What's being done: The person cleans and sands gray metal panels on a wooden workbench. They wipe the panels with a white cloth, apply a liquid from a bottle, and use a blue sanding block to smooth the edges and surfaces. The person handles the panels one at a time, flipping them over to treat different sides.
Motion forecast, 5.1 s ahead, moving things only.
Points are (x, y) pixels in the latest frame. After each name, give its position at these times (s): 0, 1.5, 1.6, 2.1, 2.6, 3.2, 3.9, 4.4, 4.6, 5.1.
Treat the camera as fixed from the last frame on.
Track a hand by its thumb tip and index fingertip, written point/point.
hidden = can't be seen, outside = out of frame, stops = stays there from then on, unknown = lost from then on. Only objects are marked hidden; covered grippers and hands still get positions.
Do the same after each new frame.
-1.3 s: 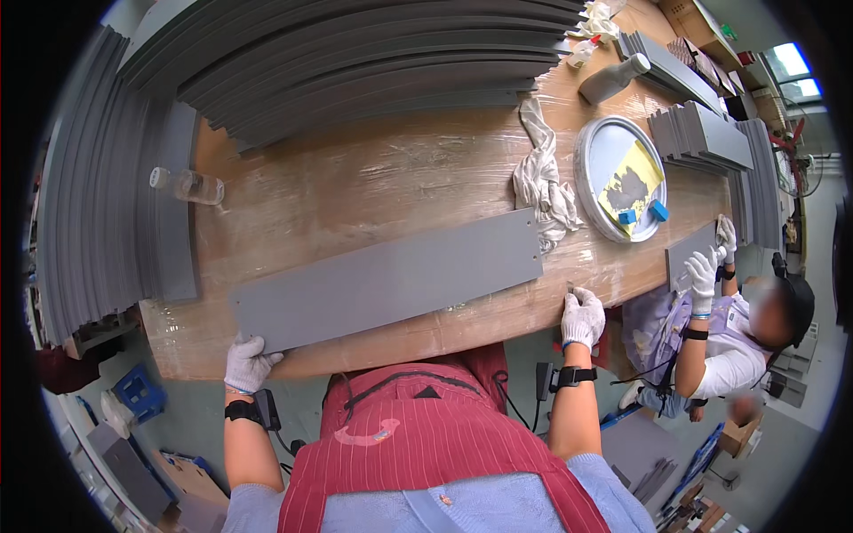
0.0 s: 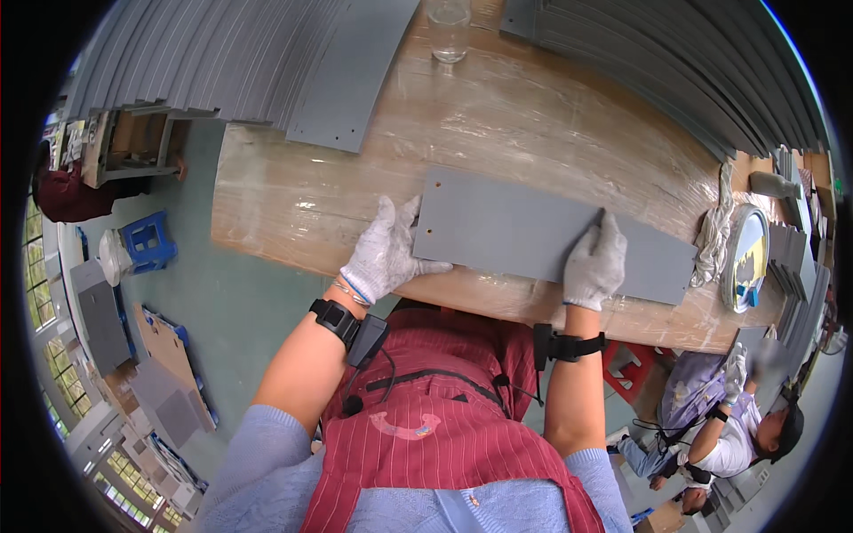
long gray panel: (566, 240) (581, 245) (579, 248) (557, 245) (591, 250) (601, 272) (580, 251) (551, 246) (554, 248) (562, 246)
thin metal scraper blade: (600, 217) (575, 200) (624, 226) (636, 252) (685, 269) (719, 286) (690, 279) (685, 261) (669, 256) (586, 264)
left hand: (380, 191)/(437, 195) (430, 231)/(432, 197) (430, 230)/(429, 199) (400, 209)/(405, 198) (386, 198)/(404, 201) (370, 201)/(390, 200) (419, 185)/(412, 180) (410, 181)/(391, 174) (407, 182)/(395, 176) (414, 184)/(406, 178)
right hand: (595, 228)/(606, 210) (569, 217)/(583, 200) (616, 240)/(631, 228) (641, 271)/(653, 257) (678, 277)/(690, 270) (720, 294)/(714, 293) (688, 288)/(690, 289) (678, 266)/(687, 260) (665, 264)/(676, 256) (589, 279)/(595, 263)

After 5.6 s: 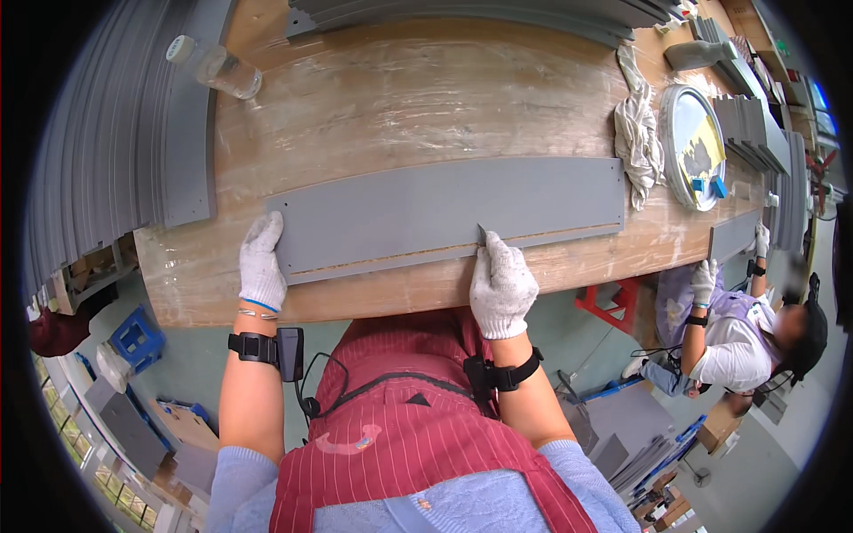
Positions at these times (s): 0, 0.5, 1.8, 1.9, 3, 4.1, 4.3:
long gray panel: (460, 211) (450, 211) (390, 214) (390, 214) (367, 218) (458, 216) (459, 217)
thin metal scraper blade: (481, 233) (490, 160) (279, 199) (279, 198) hidden (500, 170) (642, 211)
left hand: (277, 215)/(279, 210) (259, 214)/(281, 206) (243, 213)/(304, 193) (244, 212)/(305, 193) (240, 212)/(302, 192) (264, 224)/(275, 214) (254, 218)/(268, 210)
right hand: (487, 250)/(491, 232) (489, 174)/(496, 159) (305, 216)/(291, 198) (305, 217)/(291, 200) (322, 245)/(303, 239) (502, 192)/(510, 172) (631, 220)/(638, 214)

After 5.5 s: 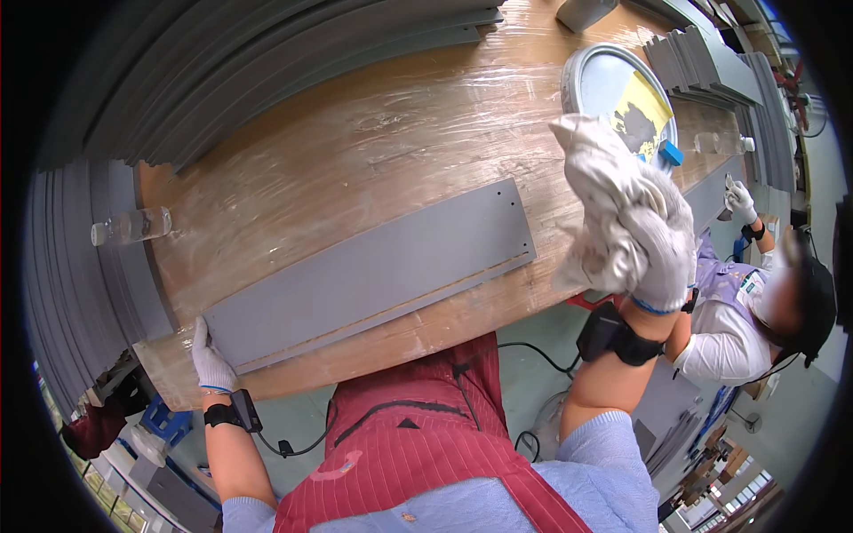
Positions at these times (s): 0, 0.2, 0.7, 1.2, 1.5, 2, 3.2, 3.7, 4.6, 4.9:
long gray panel: (373, 276) (378, 274) (383, 258) (404, 241) (397, 246) (382, 265) (393, 271) (393, 271) (393, 271) (417, 254)
white cloth: (606, 207) (538, 228) (305, 375) (283, 324) (333, 286) (324, 282) (489, 232) (487, 236) (416, 248) (310, 290)
clear plastic bottle with white cap: (135, 227) (135, 227) (135, 227) (135, 227) (135, 227) (135, 227) (288, 334) (274, 293) (162, 234) (162, 234)
left hand: (199, 317)/(212, 308) (201, 314)/(213, 304) (200, 319)/(212, 305) (185, 322)/(227, 300) (209, 325)/(231, 297) (231, 333)/(223, 295) (304, 352)/(304, 311) (289, 298)/(290, 271) (181, 272)/(160, 255) (256, 361)/(246, 348)
right hand: (619, 205)/(608, 162) (531, 230)/(544, 192) (300, 377)/(291, 369) (243, 345)/(226, 320) (342, 295)/(349, 276) (334, 283)/(328, 255) (452, 236)/(458, 202) (455, 230)/(470, 198) (400, 231)/(401, 211) (279, 282)/(273, 264)

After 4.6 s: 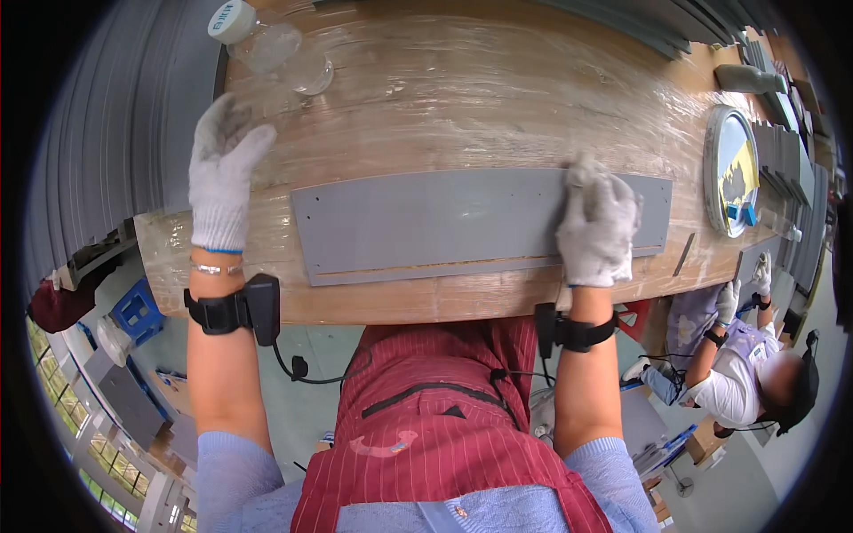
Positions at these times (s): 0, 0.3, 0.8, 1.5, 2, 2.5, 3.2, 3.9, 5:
long gray panel: (486, 220) (521, 210) (532, 210) (510, 215) (498, 216) (520, 203) (506, 203) (459, 265) (457, 230)
white cloth: (596, 207) (459, 207) (425, 210) (404, 217) (670, 204) (346, 217) (502, 239) (639, 260) (667, 197)
left hand: (269, 125)/(235, 98) (320, 278)/(306, 258) (326, 276)/(315, 264) (319, 276)/(311, 268) (323, 277)/(310, 267) (322, 274)/(307, 271) (283, 270)/(278, 257) (294, 322)/(295, 320) (262, 300)/(260, 288)
right hand: (583, 183)/(590, 164) (414, 184)/(418, 159) (364, 199)/(355, 171) (325, 223)/(312, 202) (666, 187)/(672, 182) (303, 230)/(285, 210) (441, 224)/(443, 198) (640, 242)/(647, 241) (688, 186)/(690, 162)

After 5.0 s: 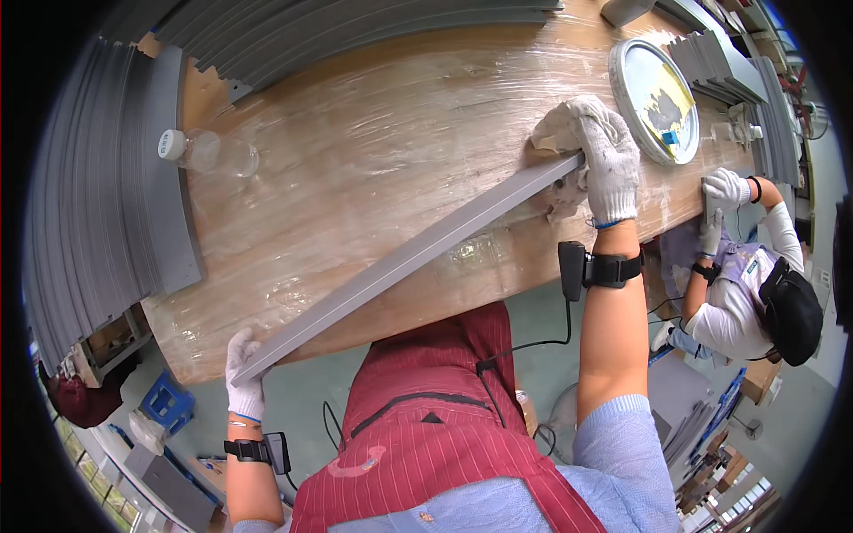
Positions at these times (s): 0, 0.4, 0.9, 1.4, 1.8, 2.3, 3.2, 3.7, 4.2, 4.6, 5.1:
long gray panel: (413, 253) (387, 221) (400, 209) (416, 203) (419, 202) (426, 195) (411, 203) (386, 210) (364, 226) (395, 172) (377, 124)
white cloth: (566, 149) (524, 119) (546, 99) (485, 105) (491, 115) (564, 106) (561, 120) (326, 270) (398, 312) (455, 225) (577, 123)
left hand: (257, 348)/(253, 339) (275, 309)/(276, 285) (287, 287)/(285, 270) (283, 289)/(281, 270) (280, 290)/(275, 270) (277, 286)/(275, 267) (260, 280)/(271, 267) (229, 278)/(284, 254) (274, 298)/(282, 274) (225, 338)/(235, 303) (222, 322)/(235, 288)
right hand: (583, 129)/(575, 106) (502, 98)/(502, 81) (520, 109)/(530, 101) (467, 101)/(481, 84) (462, 126)/(470, 100) (560, 94)/(563, 82) (553, 106)/(557, 87) (288, 304)/(270, 287) (351, 348)/(327, 327) (345, 210)/(342, 183) (561, 86)/(590, 80)

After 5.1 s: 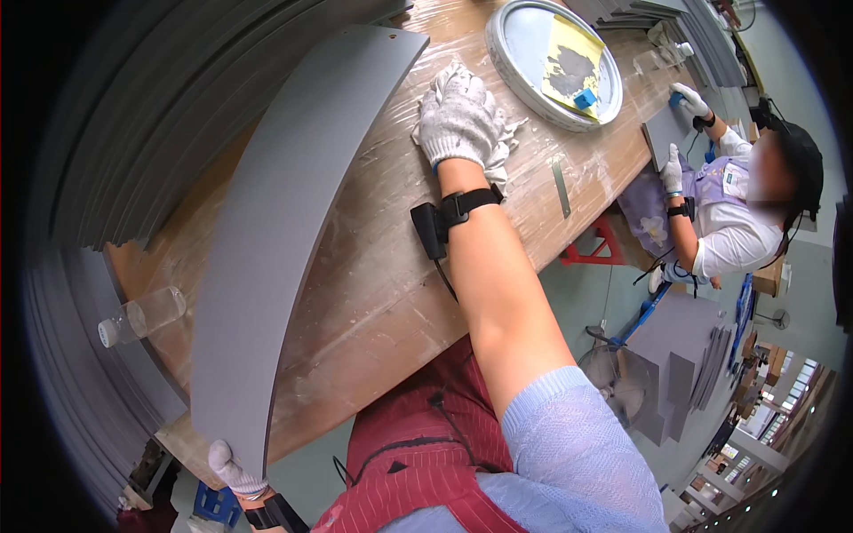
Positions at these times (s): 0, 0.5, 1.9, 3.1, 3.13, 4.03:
long gray panel: (273, 213) (294, 245) (224, 480) (225, 494) (229, 484) (302, 238)
white cloth: (467, 127) (570, 345) (245, 390) hidden hidden (439, 263)
left hand: (219, 444)/(217, 411) (214, 438)/(216, 406) (251, 505)/(243, 468) (248, 516)/(240, 482) (251, 513)/(241, 477) (183, 407)/(188, 391)
right hand: (432, 94)/(464, 71) (587, 314)/(574, 304) (249, 407)/(234, 394) (300, 485)/(282, 483) (304, 480)/(286, 476) (591, 126)/(602, 113)

